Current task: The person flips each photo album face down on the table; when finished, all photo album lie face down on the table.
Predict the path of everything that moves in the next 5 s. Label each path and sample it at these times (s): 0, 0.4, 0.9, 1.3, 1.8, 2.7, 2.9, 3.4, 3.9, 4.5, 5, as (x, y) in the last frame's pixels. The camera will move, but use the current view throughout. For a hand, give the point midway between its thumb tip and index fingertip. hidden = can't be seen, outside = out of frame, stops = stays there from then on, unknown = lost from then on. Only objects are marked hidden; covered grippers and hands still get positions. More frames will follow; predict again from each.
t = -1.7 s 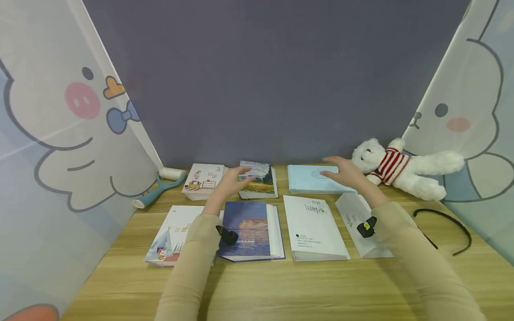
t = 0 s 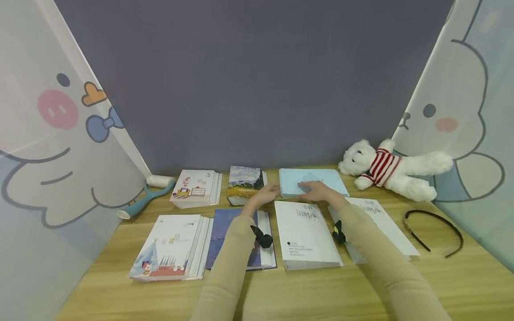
light blue photo album: (312, 182) (312, 182) (311, 182) (310, 181) (311, 181) (307, 175) (306, 173) (298, 171) (296, 158) (300, 169) (307, 176)
left hand: (280, 188) (280, 185) (280, 183) (278, 179) (283, 176) (288, 182) (289, 182) (291, 181) (286, 180) (283, 186) (283, 190)
right hand: (299, 191) (298, 191) (298, 189) (297, 190) (294, 188) (297, 166) (298, 161) (296, 152) (313, 143) (327, 149) (336, 163)

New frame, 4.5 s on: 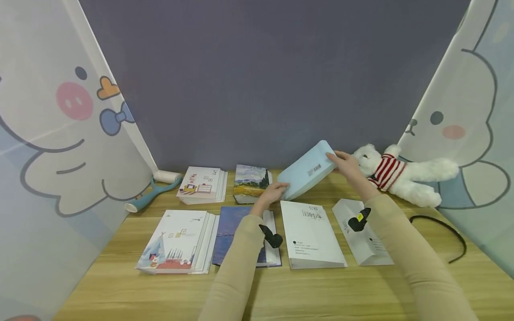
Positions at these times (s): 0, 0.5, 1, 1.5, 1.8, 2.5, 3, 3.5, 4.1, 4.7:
light blue photo album: (307, 169) (313, 176) (314, 181) stops
left hand: (289, 186) (288, 190) (290, 190) (293, 187) (292, 186) (290, 190) (288, 188) (287, 187) (275, 178) (251, 178)
right hand: (334, 151) (342, 165) (345, 176) (345, 183) (346, 187) (340, 188) (339, 190) (342, 186) (319, 172) (282, 170)

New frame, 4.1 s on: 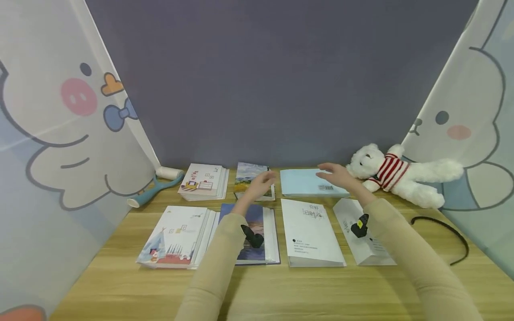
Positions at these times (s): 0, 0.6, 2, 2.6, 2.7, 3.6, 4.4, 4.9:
small landscape painting photo album: (254, 181) (254, 181) (254, 181) (255, 176) (255, 175) (254, 172) (250, 170) (257, 170)
left hand: (276, 177) (251, 176) (235, 186) (239, 177) (240, 175) (240, 172) (239, 168) (246, 176)
right hand: (319, 171) (283, 168) (263, 189) (263, 188) (262, 188) (251, 177) (252, 170) (257, 169)

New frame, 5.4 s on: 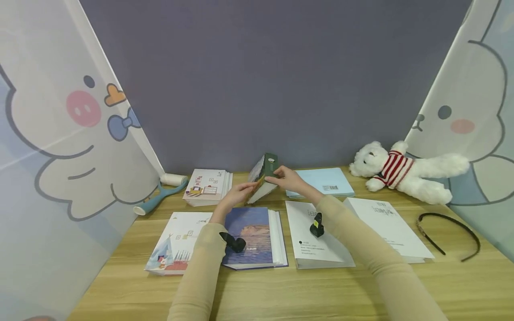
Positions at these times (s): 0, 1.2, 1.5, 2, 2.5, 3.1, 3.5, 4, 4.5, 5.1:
left hand: (254, 186) (242, 194) (242, 194) (243, 195) (241, 196) (237, 189) (222, 179) (196, 177) (180, 185) (181, 196)
right hand: (269, 177) (266, 183) (266, 184) (267, 189) (266, 189) (266, 182) (254, 173) (228, 179) (215, 186) (211, 199)

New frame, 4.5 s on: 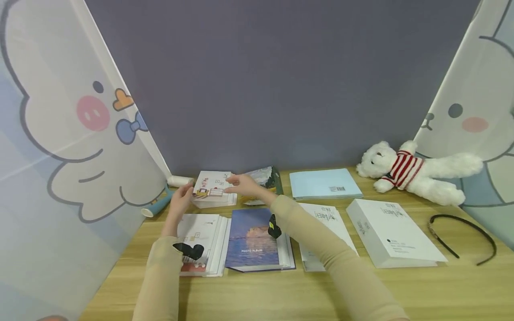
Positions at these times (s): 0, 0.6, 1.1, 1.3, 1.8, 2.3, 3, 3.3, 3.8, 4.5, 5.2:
small white cartoon album with pink spine: (214, 188) (214, 187) (214, 187) (215, 186) (213, 181) (208, 180) (208, 177) (210, 178) (214, 178) (216, 179) (224, 181)
left hand: (186, 187) (187, 198) (189, 197) (188, 196) (187, 187) (182, 185) (182, 182) (187, 180) (192, 179) (199, 183) (212, 191)
right hand: (221, 188) (217, 200) (219, 202) (217, 201) (213, 199) (202, 201) (201, 194) (203, 194) (208, 183) (213, 173) (222, 176)

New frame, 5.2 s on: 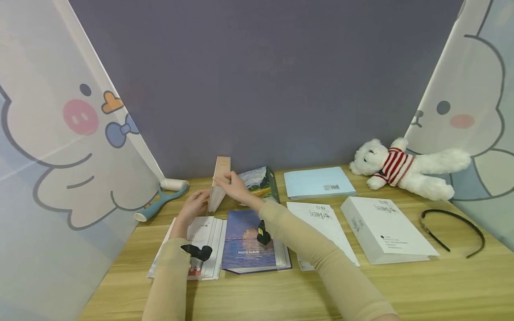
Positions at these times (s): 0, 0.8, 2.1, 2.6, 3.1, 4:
small white cartoon album with pink spine: (218, 183) (212, 189) (210, 191) stops
left hand: (206, 193) (201, 200) (201, 205) (199, 199) (206, 190) (271, 187)
right hand: (216, 178) (216, 189) (213, 200) (215, 196) (230, 181) (304, 181)

